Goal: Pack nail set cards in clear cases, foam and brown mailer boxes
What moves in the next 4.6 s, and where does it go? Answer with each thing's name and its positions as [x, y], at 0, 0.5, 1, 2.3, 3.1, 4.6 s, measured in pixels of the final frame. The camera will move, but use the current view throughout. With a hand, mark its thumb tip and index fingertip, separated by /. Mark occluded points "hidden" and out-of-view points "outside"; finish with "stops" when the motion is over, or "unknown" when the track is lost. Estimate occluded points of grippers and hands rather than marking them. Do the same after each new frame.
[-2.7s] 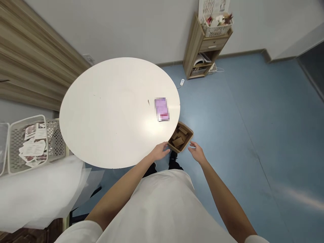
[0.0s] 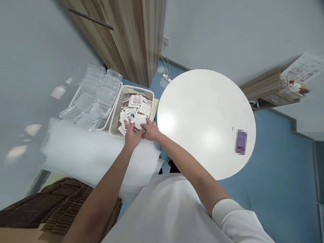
white card of colorful press-on nails: [139, 122] [135, 120] [130, 124] [165, 132] [226, 164] [222, 160]
left hand: [143, 130]/[135, 123] [132, 127]/[127, 122] [129, 135]/[124, 126] [156, 137]/[157, 132] [224, 164]/[221, 160] [218, 165]/[214, 161]
right hand: [140, 137]/[141, 126] [143, 133]/[140, 122] [129, 131]/[128, 113] [162, 145]/[170, 122] [237, 165]/[229, 157] [225, 170]/[228, 157]

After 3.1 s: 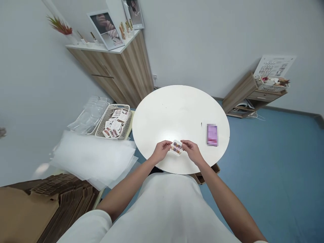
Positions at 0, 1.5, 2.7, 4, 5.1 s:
white card of colorful press-on nails: [177, 147] [176, 146] [174, 148] [144, 132] [145, 131]
left hand: [172, 146]/[173, 144] [171, 149]/[170, 148] [170, 153]/[170, 146] [140, 138]/[141, 131] [144, 152]/[143, 147]
right hand: [182, 145]/[180, 141] [179, 154]/[183, 142] [178, 151]/[180, 147] [145, 134]/[149, 131] [154, 149]/[154, 146]

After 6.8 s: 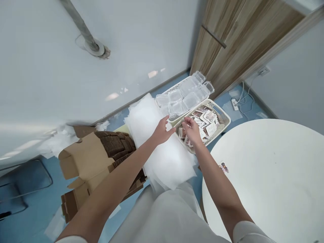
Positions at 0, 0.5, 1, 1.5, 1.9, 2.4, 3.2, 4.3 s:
clear hinged plastic case: [176, 110] [175, 108] [182, 136] [211, 210] outside outside outside outside
left hand: [175, 128]/[170, 117] [175, 116]/[168, 107] [175, 141]/[172, 129] [199, 200]/[195, 186] outside/[223, 221] outside outside outside
right hand: [183, 123]/[184, 118] [178, 114]/[180, 109] [189, 140]/[190, 134] [216, 221]/[217, 212] outside outside outside outside

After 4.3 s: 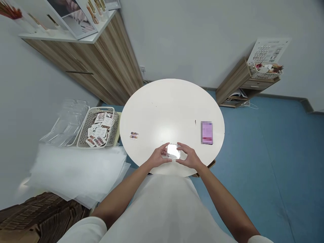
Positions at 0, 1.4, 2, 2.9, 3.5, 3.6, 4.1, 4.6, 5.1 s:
clear hinged plastic case: [173, 151] [172, 149] [170, 150] [171, 145] [171, 143] stops
left hand: [172, 161]/[170, 143] [167, 160]/[165, 150] [166, 159]/[164, 151] [166, 158]/[165, 150] [166, 158]/[164, 148] [166, 158]/[164, 148] [143, 153]/[144, 149] [131, 140]/[132, 130] [131, 141]/[133, 132]
right hand: [178, 162]/[177, 150] [180, 143]/[176, 142] [172, 160]/[175, 151] [173, 157]/[174, 150] [172, 156]/[175, 147] [172, 156]/[176, 147] [170, 156]/[173, 149] [139, 144]/[141, 135] [139, 142]/[140, 134]

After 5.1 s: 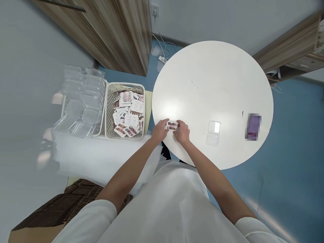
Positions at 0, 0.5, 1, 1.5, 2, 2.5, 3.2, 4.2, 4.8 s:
white card of colorful press-on nails: [172, 126] [181, 131] [214, 141] [213, 138] [212, 142] [215, 161] [219, 168] hidden [226, 157]
clear hinged plastic case: [214, 134] [214, 134] [214, 134] [214, 134] [213, 138] [217, 156] [218, 166] [239, 166] [226, 157]
left hand: [167, 130]/[169, 120] [176, 135]/[178, 123] [208, 147]/[210, 135] [206, 144]/[208, 132] [205, 143]/[203, 138] [210, 161]/[206, 152] [210, 167]/[207, 156] [235, 171]/[226, 173] [218, 162]/[211, 150]
right hand: [175, 131]/[177, 122] [185, 137]/[186, 124] [214, 147]/[216, 136] [213, 145]/[215, 133] [218, 146]/[217, 137] [228, 156]/[221, 149] [235, 169]/[229, 160] [248, 171]/[242, 160] [232, 160]/[229, 153]

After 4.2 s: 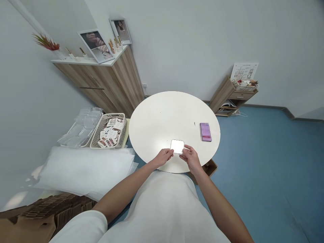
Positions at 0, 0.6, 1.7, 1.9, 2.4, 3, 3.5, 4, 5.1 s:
white card of colorful press-on nails: hidden [175, 147] [138, 133] stops
clear hinged plastic case: [177, 146] [174, 147] [138, 133] stops
left hand: [174, 150]/[173, 158] [169, 152]/[167, 146] [137, 140]/[134, 133] [137, 141]/[133, 133] [139, 144]/[131, 138] [135, 166]/[133, 163] [106, 186]/[106, 181] [97, 168]/[96, 167] [86, 174]/[93, 171]
right hand: [184, 149]/[185, 146] [179, 149]/[180, 146] [141, 140]/[144, 132] [141, 141]/[144, 132] [144, 147]/[150, 134] [152, 154]/[151, 150] [110, 164]/[108, 163] [103, 167]/[99, 162] [90, 163]/[86, 164]

